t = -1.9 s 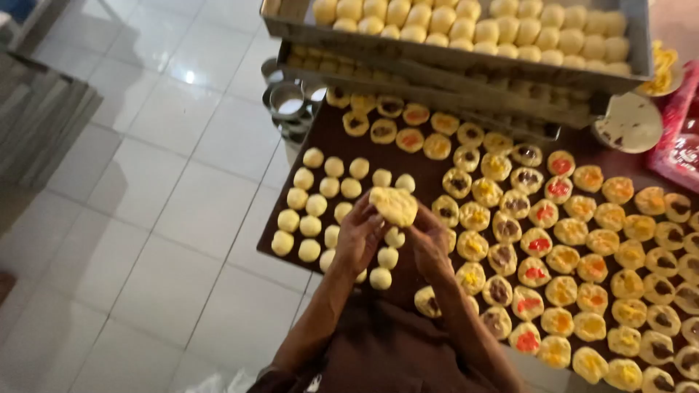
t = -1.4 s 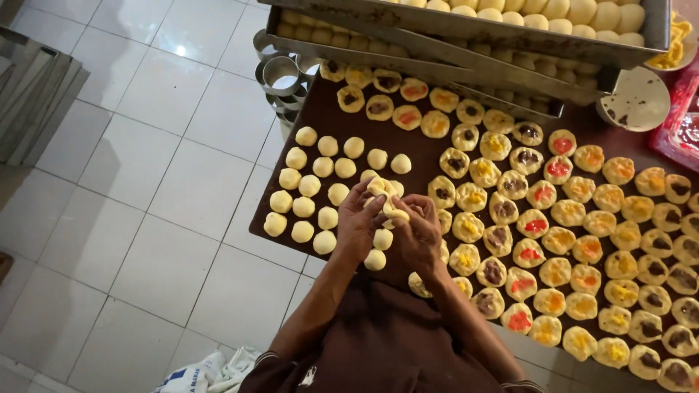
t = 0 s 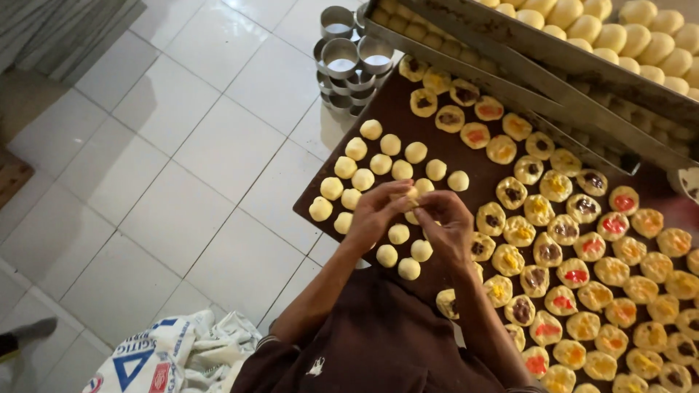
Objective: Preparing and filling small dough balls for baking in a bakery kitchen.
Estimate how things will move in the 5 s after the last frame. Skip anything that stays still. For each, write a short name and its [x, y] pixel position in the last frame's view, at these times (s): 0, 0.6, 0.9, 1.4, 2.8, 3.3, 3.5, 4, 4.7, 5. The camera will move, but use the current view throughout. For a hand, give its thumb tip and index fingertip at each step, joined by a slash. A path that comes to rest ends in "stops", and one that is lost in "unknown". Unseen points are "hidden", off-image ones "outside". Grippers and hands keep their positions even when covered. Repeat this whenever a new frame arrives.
dough piece with dark filling: [413, 196] [390, 193] [403, 190] [407, 196] [386, 182] [424, 208] [428, 208] [423, 215] [427, 194] [421, 193]
left hand: [408, 202]/[414, 188] [388, 200]/[383, 185] [394, 198]/[389, 176] [389, 206]/[402, 195] [370, 191]/[376, 164] [412, 214]/[420, 181] [423, 219]/[430, 186] [407, 217]/[426, 212] [430, 211]/[443, 188] [421, 175]/[428, 152]
right hand: [415, 211]/[421, 199] [401, 193]/[399, 188] [424, 187]/[417, 180] [424, 194]/[422, 184] [415, 175]/[417, 165] [418, 229]/[442, 186] [420, 230]/[440, 211] [428, 224]/[441, 212] [432, 205]/[436, 200] [436, 210]/[435, 194]

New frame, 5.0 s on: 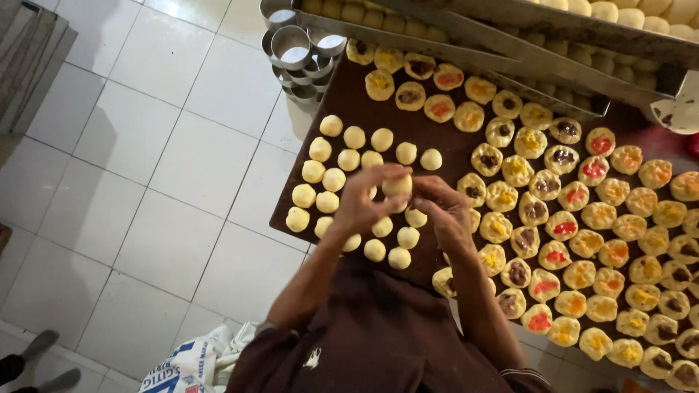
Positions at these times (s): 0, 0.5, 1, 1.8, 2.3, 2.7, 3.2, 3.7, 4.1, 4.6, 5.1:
dough piece with dark filling: [398, 186] [347, 106] [342, 98] stops
dough piece with orange-yellow filling: [379, 85] [379, 85] [380, 80] [452, 181] [439, 211] [443, 206] [443, 212] [429, 196] [428, 179] [375, 103] [368, 108]
left hand: [394, 164]/[394, 137] [354, 112]/[348, 87] [381, 78]/[372, 71] [409, 169]/[406, 141] [430, 212]/[429, 183] [443, 214]/[430, 180] [440, 222]/[456, 199] [432, 196]/[442, 170] [438, 189]/[438, 156] [394, 118]/[392, 109] [363, 119]/[374, 109]
right hand: [416, 199]/[412, 183] [456, 222]/[455, 209] [491, 242]/[488, 228] [456, 231]/[461, 203] [443, 225]/[447, 213] [453, 221]/[455, 206] [449, 218]/[455, 208] [432, 197]/[438, 188] [448, 202]/[449, 190] [481, 232]/[484, 217] [479, 231]/[481, 215]

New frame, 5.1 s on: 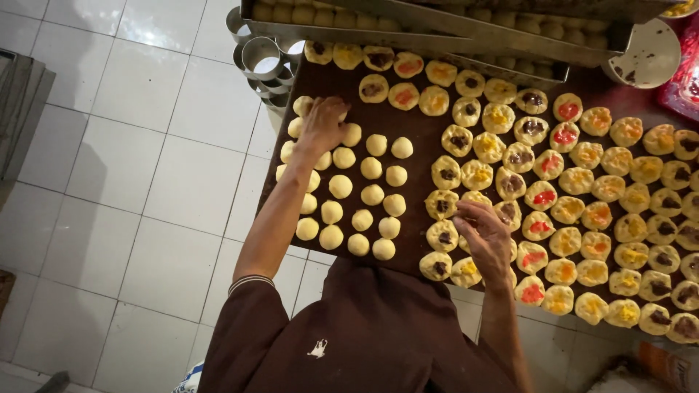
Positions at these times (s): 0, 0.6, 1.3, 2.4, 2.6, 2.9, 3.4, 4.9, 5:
dough piece with chocolate filling: [374, 88] [371, 87] [432, 168] [388, 190] [391, 208] [385, 176] [343, 150] [342, 107] [346, 105]
left hand: [336, 122]/[346, 111] [361, 88]/[363, 72] [412, 175]/[411, 148] [384, 192]/[388, 176] [387, 202]/[398, 189] [380, 184]/[386, 167] [327, 176]/[322, 152] [291, 191]/[292, 168] [293, 190]/[293, 167]
right hand: [458, 221]/[459, 204] [468, 228]/[469, 211] [440, 202]/[445, 176] [393, 205]/[394, 195] [398, 202]/[404, 194] [400, 201]/[388, 177] [356, 143]/[348, 130] [322, 124]/[323, 102] [328, 117]/[328, 93]

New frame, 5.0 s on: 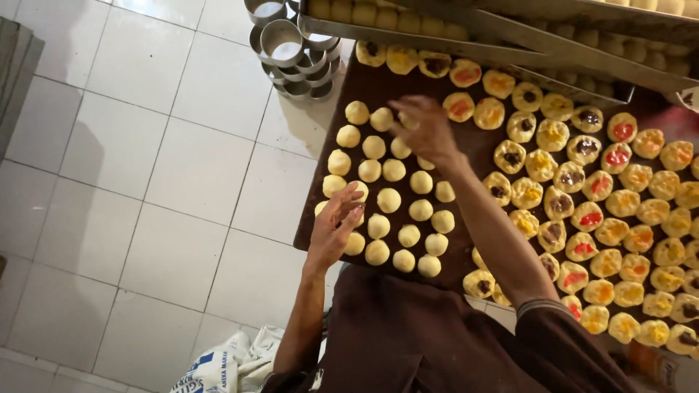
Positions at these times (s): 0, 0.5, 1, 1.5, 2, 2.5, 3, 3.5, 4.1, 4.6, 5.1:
dough piece with chocolate filling: [406, 118] [421, 116] stops
dough piece with red filling: [459, 107] [460, 97] [463, 184] [485, 194] [486, 210] [489, 208] [489, 225] [474, 207] [471, 223] [458, 135] [451, 130]
left hand: [360, 209]/[358, 183] [387, 199]/[387, 172] [389, 197]/[389, 175] [471, 212]/[470, 182] [477, 217]/[480, 191] [491, 221]/[484, 184] [485, 229]/[503, 216] [470, 208]/[472, 197] [463, 212]/[475, 199] [439, 224]/[429, 199] [443, 226]/[446, 213]
right hand: [390, 130]/[391, 106] [466, 108]/[468, 106] [508, 207]/[500, 178] [490, 220]/[511, 194] [498, 236]/[515, 226] [501, 235]/[511, 223] [491, 234]/[506, 217] [481, 221]/[487, 211] [468, 222]/[469, 215] [448, 146]/[453, 127] [497, 116]/[500, 126]

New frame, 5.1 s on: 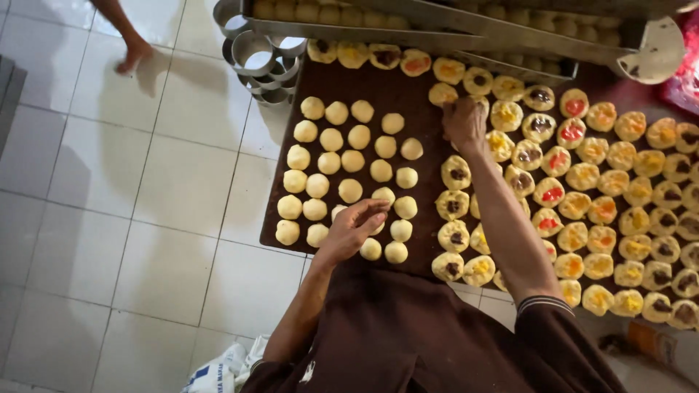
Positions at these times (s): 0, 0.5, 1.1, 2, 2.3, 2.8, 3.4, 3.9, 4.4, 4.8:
dough piece with orange filling: [443, 95] [423, 171] [388, 202] [375, 204] [393, 214] [382, 209] [415, 111] [431, 112] stops
dough piece with chocolate filling: [322, 49] [322, 49] [322, 49] [322, 49] [322, 49] [322, 49] [322, 49] [322, 49] [337, 35] [359, 66]
left hand: [384, 215]/[389, 201] [391, 199]/[390, 175] [378, 199]/[375, 177] [374, 198]/[366, 173] [378, 206]/[385, 192] [370, 198]/[381, 188] [332, 158]/[328, 136] [316, 44]/[298, 35] [322, 39]/[309, 26] [334, 64]/[334, 62]
right hand: [443, 102]/[448, 111] [438, 184]/[433, 151] [391, 214]/[397, 191] [382, 218]/[382, 202] [389, 214]/[392, 196] [382, 214]/[380, 200] [410, 113]/[418, 94] [491, 173]/[496, 156] [503, 208]/[508, 193] [467, 209]/[466, 193]

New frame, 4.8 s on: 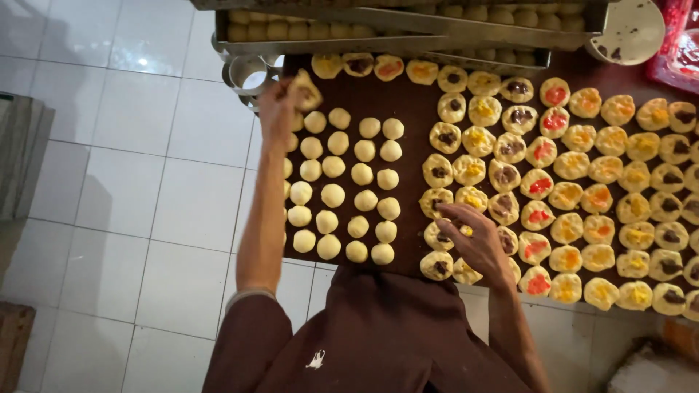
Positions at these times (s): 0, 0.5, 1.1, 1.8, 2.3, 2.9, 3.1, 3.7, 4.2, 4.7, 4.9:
dough piece with chocolate filling: [305, 93] [406, 199] [421, 238] [412, 227] [399, 225] [399, 204] [411, 216] [335, 84] [297, 87] [259, 91] [259, 91]
dough piece with yellow filling: [327, 64] [327, 64] [327, 64] [327, 64] [327, 64] [327, 64] [327, 64] [327, 64] [327, 64] [319, 51] [310, 72]
left hand: [304, 89]/[305, 87] [392, 202]/[399, 182] [402, 237]/[422, 211] [410, 239]/[416, 210] [407, 230]/[420, 210] [393, 269]/[424, 223] [410, 240]/[414, 201] [368, 143]/[359, 119] [339, 41]/[312, 19] [328, 58]/[326, 44] [322, 68]/[306, 54]
right hand: [439, 221]/[439, 205] [412, 214]/[421, 179] [424, 227]/[433, 220] [421, 226]/[426, 222] [411, 230]/[417, 224] [421, 209]/[422, 197] [427, 210]/[431, 205] [466, 209]/[461, 180] [465, 224]/[454, 188] [436, 233]/[425, 199] [434, 238]/[440, 172]

